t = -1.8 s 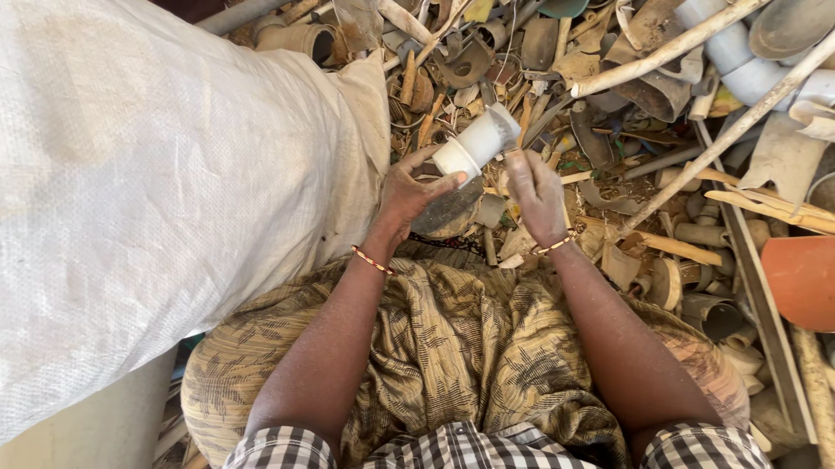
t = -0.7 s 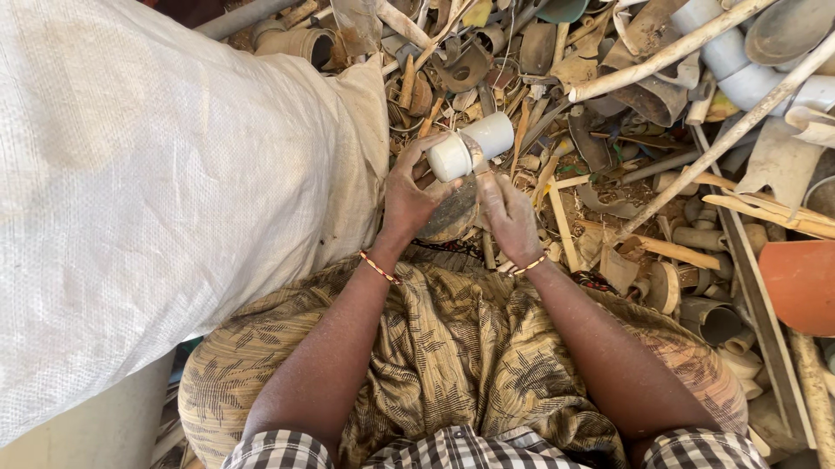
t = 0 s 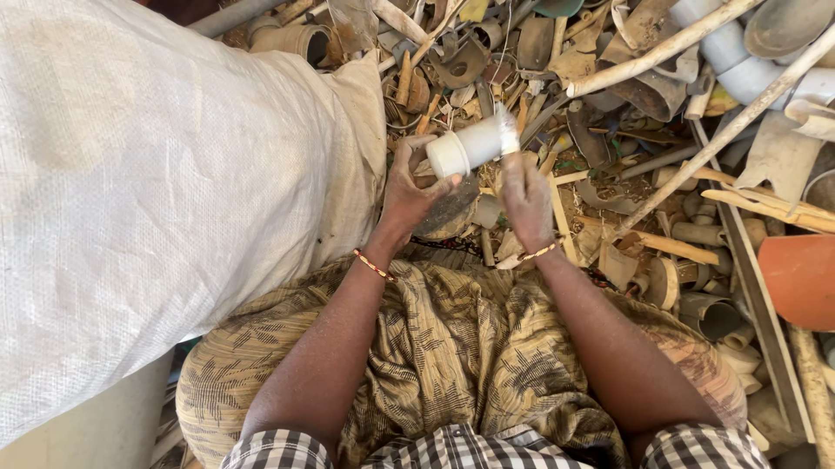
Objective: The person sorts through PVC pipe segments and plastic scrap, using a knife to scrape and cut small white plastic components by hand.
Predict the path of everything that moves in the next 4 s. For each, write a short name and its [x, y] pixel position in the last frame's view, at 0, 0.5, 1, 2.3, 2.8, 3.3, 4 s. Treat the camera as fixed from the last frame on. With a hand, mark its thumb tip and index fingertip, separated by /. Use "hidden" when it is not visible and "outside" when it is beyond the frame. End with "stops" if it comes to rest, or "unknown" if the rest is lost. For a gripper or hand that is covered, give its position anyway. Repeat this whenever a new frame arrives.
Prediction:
wooden-handled knife: [510, 152] [472, 173] [499, 162] [508, 156] [496, 155] [475, 169] [514, 148]
left hand: [459, 183]/[435, 139] [449, 164]/[434, 145] [464, 179]/[443, 137] [459, 182]/[436, 146] [460, 184]/[430, 130] [451, 171]/[437, 146] [458, 183]/[438, 140]
right hand: [508, 164]/[499, 181] [485, 181]/[482, 184] [505, 167]/[498, 174] [502, 169]/[498, 190] [495, 172]/[491, 183] [491, 173]/[490, 178] [507, 166]/[506, 176]

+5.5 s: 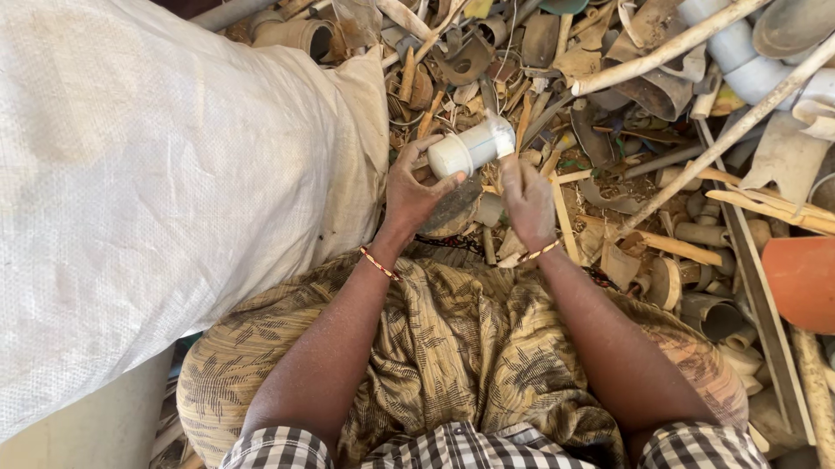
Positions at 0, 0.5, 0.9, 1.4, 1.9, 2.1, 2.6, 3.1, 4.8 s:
white PVC pipe fitting: [470, 149] [469, 152] [475, 148] [469, 146] [469, 149] [470, 150] [448, 149] [442, 153] hidden
wooden-handled knife: [506, 155] [486, 165] [480, 166] [508, 150] [479, 168] [503, 157] [488, 162] [477, 168] [575, 175]
left hand: [463, 179]/[439, 139] [465, 180]/[442, 141] [463, 178]/[442, 138] [454, 174]/[434, 139] [460, 176]/[437, 136] [463, 181]/[439, 139] [459, 175]/[433, 121] [454, 179]/[421, 108] [244, 136]/[238, 149]
right hand: [506, 166]/[504, 177] [500, 171]/[492, 185] [486, 182]/[482, 190] [505, 162]/[501, 178] [498, 170]/[493, 181] [501, 167]/[495, 184] [504, 168]/[502, 177] [482, 177]/[486, 186] [566, 176]/[578, 171]

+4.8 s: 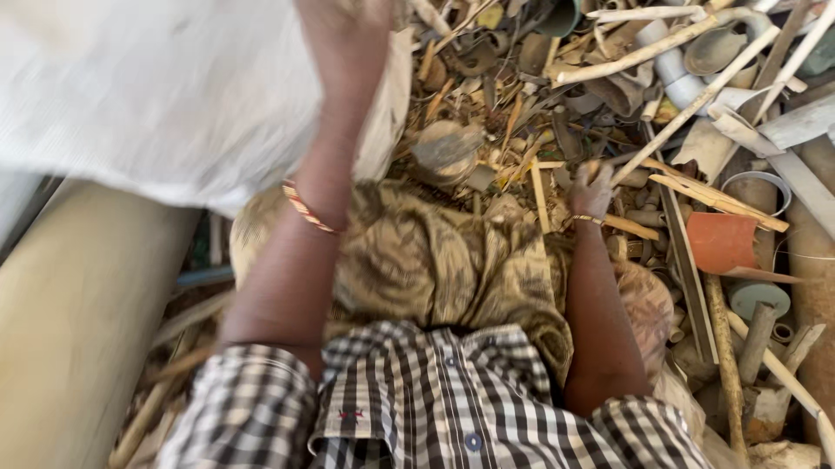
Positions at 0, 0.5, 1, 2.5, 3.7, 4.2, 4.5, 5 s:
wooden-handled knife: [594, 169] [558, 158] [594, 104] hidden hidden [634, 106] [596, 78] [560, 94]
curved grey plastic fragment: [480, 179] [480, 179] [480, 179] [480, 179] hidden [601, 98] [558, 80] [470, 57]
left hand: outside/[382, 2] [461, 41]/[457, 31] [490, 28]/[488, 15] [434, 69]/[433, 59] [457, 2]/outside [492, 39]/[493, 29] [538, 80]/[539, 46] [464, 49]/[467, 44]
right hand: [586, 168]/[597, 168] [554, 173]/[558, 170] [585, 109]/[598, 107] [747, 323]/[736, 324] [512, 167]/[506, 161] [617, 105]/[628, 103] [571, 78]/[579, 72] [551, 100]/[554, 105]

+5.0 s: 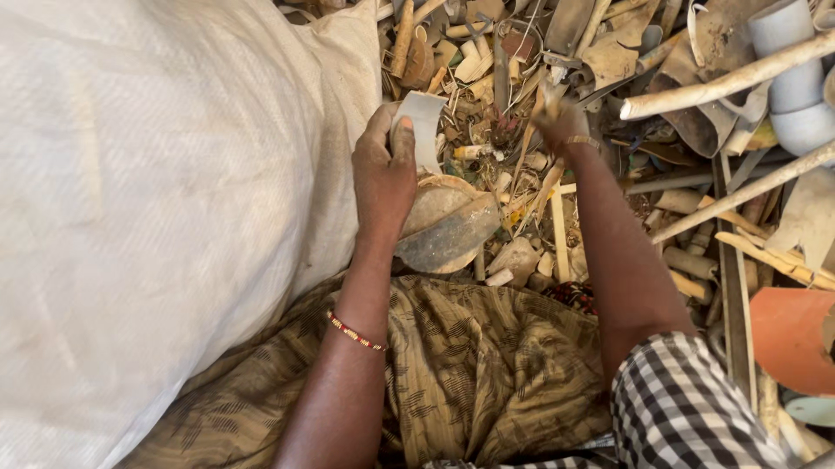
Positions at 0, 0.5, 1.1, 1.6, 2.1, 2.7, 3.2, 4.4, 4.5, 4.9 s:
wooden-handled knife: [551, 99] [551, 150] [500, 131] [457, 117] [460, 113] [438, 120] [437, 119] [444, 123] [442, 120] [439, 126]
curved grey plastic fragment: [421, 128] [480, 245] [451, 246] stops
long cream plastic strip: [560, 234] [560, 234] [557, 225] [555, 219] [730, 189] [641, 154] [597, 81] [696, 172] [732, 204] [774, 233]
left hand: [410, 125]/[414, 107] [475, 237]/[483, 224] [509, 198]/[479, 123] [475, 156]/[441, 117] [485, 141]/[458, 124] [467, 127]/[451, 154] [468, 129]/[453, 152] [469, 134]/[455, 152] stops
right hand: [539, 110]/[544, 114] [544, 171]/[556, 161] [525, 155]/[530, 117] [548, 221]/[554, 213] [745, 161]/[723, 169] [638, 159]/[630, 148] [613, 86]/[605, 85] [708, 198]/[692, 192] [716, 204]/[707, 201] [821, 230]/[802, 244]

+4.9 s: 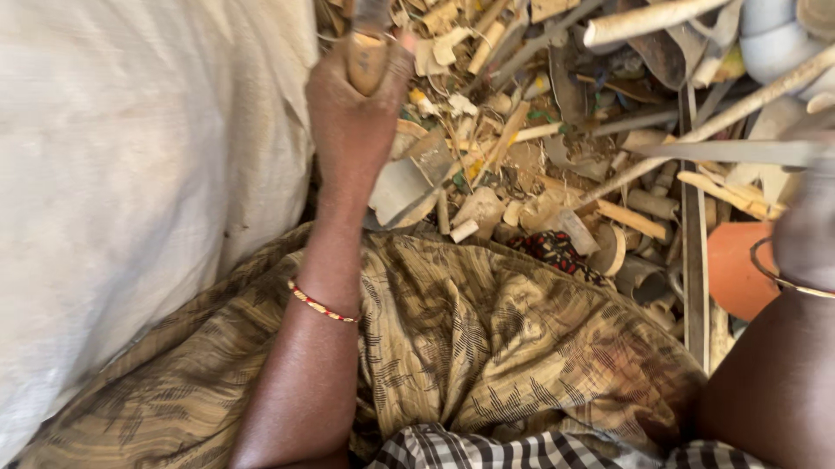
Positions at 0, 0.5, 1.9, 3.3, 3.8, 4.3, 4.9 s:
wooden-handled knife: [369, 34] [370, 33] [410, 61] [576, 46] [480, 103] [478, 107] [502, 91]
long cream plastic strip: [737, 152] [615, 217] [556, 220] stops
short narrow cream pipe: hidden hidden [536, 111] [451, 61] [482, 65] [480, 68] [415, 81]
left hand: [408, 45]/[393, 69] [411, 44]/[394, 66] [441, 82]/[430, 93] [456, 93]/[447, 64] [470, 111]/[462, 68] [459, 109]/[463, 69] [417, 67]/[396, 49]
right hand: [785, 145]/[764, 163] [620, 166]/[623, 157] [550, 112]/[555, 82] [548, 89]/[556, 64] [507, 98]/[499, 105] stops

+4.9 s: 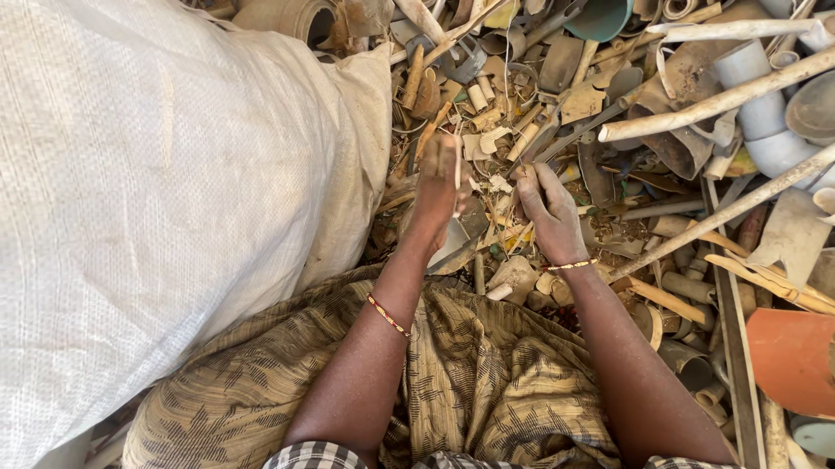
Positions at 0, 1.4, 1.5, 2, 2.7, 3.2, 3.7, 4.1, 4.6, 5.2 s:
wooden-handled knife: [522, 169] [511, 178] [511, 170] [517, 166] [521, 171] [520, 169] [558, 157] [575, 179] [521, 193] [520, 172]
short narrow cream pipe: [457, 162] [484, 162] [480, 157] [483, 162] [485, 165] [483, 165] [481, 166] [457, 160] [463, 166] [470, 163]
left hand: [458, 152]/[444, 139] [480, 182]/[467, 170] [479, 181]/[466, 172] [476, 187]/[469, 158] [479, 191]/[475, 165] [476, 199]/[465, 158] [476, 177]/[482, 161] [469, 170]/[476, 159] [466, 174]/[474, 161] [457, 168]/[464, 143]
right hand: [521, 177]/[515, 180] [506, 188]/[507, 184] [502, 189]/[504, 185] [510, 187]/[511, 181] [516, 186]/[512, 180] [514, 187]/[515, 182] [560, 166]/[559, 160] [591, 200]/[601, 169] [534, 211]/[544, 181] [539, 181]/[541, 166]

